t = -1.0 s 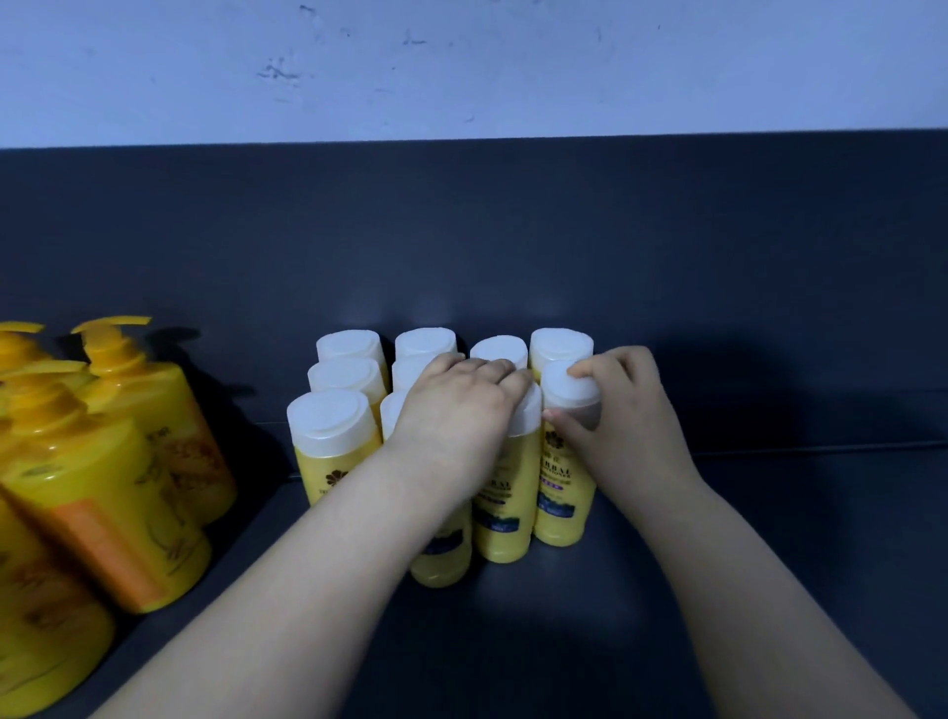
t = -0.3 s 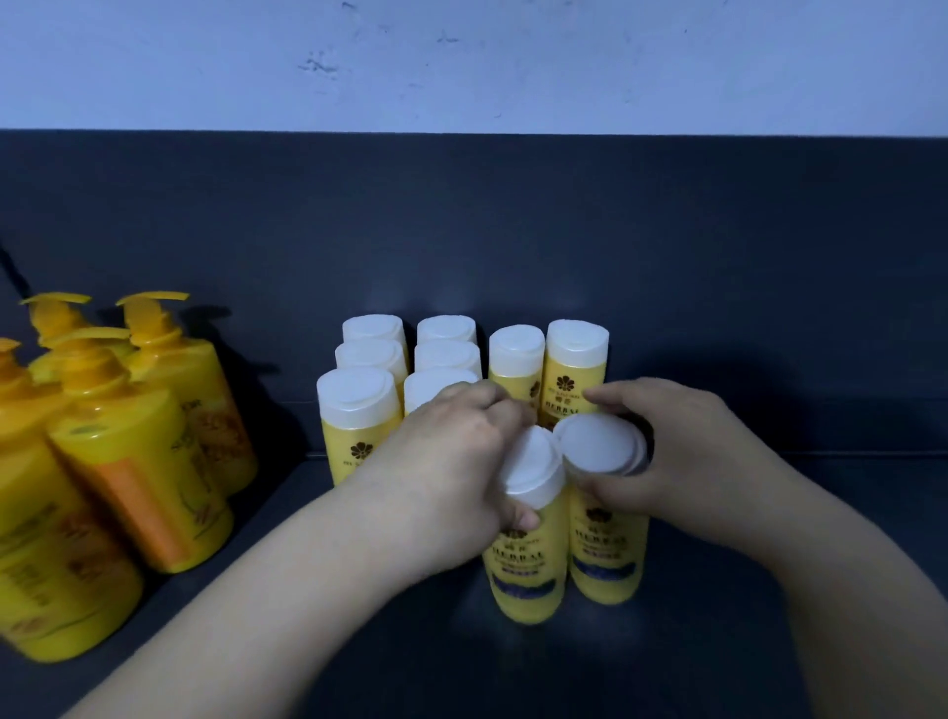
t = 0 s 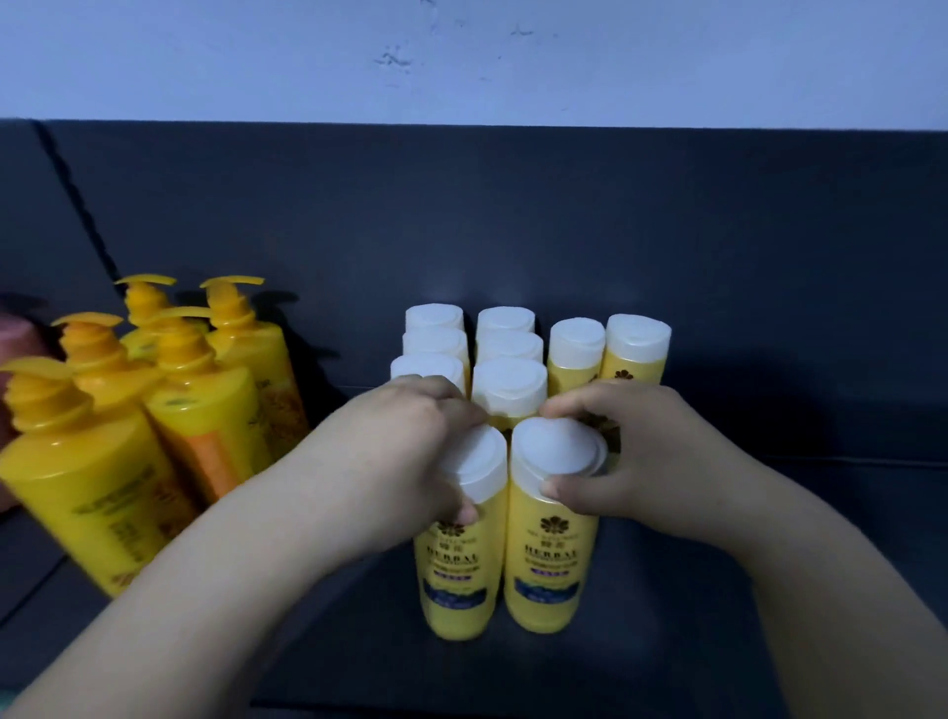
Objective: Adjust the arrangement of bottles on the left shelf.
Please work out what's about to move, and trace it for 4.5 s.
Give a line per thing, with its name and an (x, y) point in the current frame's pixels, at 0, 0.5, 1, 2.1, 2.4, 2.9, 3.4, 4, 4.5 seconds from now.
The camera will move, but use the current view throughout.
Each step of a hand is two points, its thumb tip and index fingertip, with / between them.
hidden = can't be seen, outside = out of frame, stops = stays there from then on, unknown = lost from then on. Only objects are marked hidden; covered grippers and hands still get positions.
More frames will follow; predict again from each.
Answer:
yellow Herbal bottle with white cap: (461, 538) (414, 498) (425, 504) (435, 536) stops
yellow Herbal bottle with white cap: (551, 528) (497, 501) (502, 507) (510, 519) stops
yellow Herbal bottle with white cap: (575, 365) (575, 365) (575, 365) (575, 365) (573, 413) (575, 413) (622, 522) (449, 627) (376, 592)
yellow Herbal bottle with white cap: (633, 360) (633, 360) (633, 360) (633, 360) (625, 400) (629, 403) (703, 501) (546, 624) (457, 590)
left hand: (496, 503)/(515, 397) (442, 451)/(454, 360) (444, 488)/(441, 380) (550, 379)/(538, 335) (595, 337)/(577, 324) (622, 377)/(588, 344) (682, 483)/(660, 437) (490, 593)/(496, 501) (399, 556)/(436, 450)
right hand: (532, 490)/(522, 405) (471, 462)/(464, 376) (477, 474)/(488, 384) (564, 402)/(581, 339) (627, 359)/(649, 305) (615, 351)/(632, 322) (679, 423)/(693, 385) (527, 537)/(547, 458) (446, 499)/(458, 433)

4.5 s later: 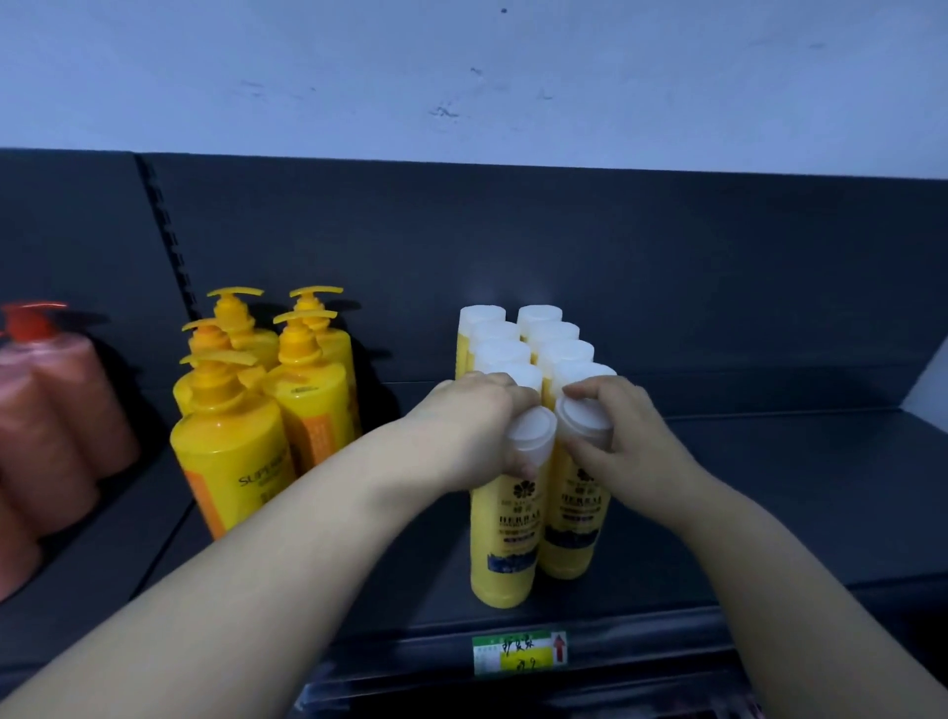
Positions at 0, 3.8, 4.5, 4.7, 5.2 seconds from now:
yellow Herbal bottle with white cap: (510, 508) (493, 495) (506, 490) (509, 487) (501, 482)
left hand: (541, 468)/(543, 400) (453, 494)/(444, 442) (471, 547)/(473, 487) (521, 570)/(489, 522) (534, 556)/(473, 524)
right hand: (560, 430)/(559, 386) (596, 507)/(579, 458) (592, 563)/(583, 504) (553, 569)/(577, 513) (573, 572)/(564, 523)

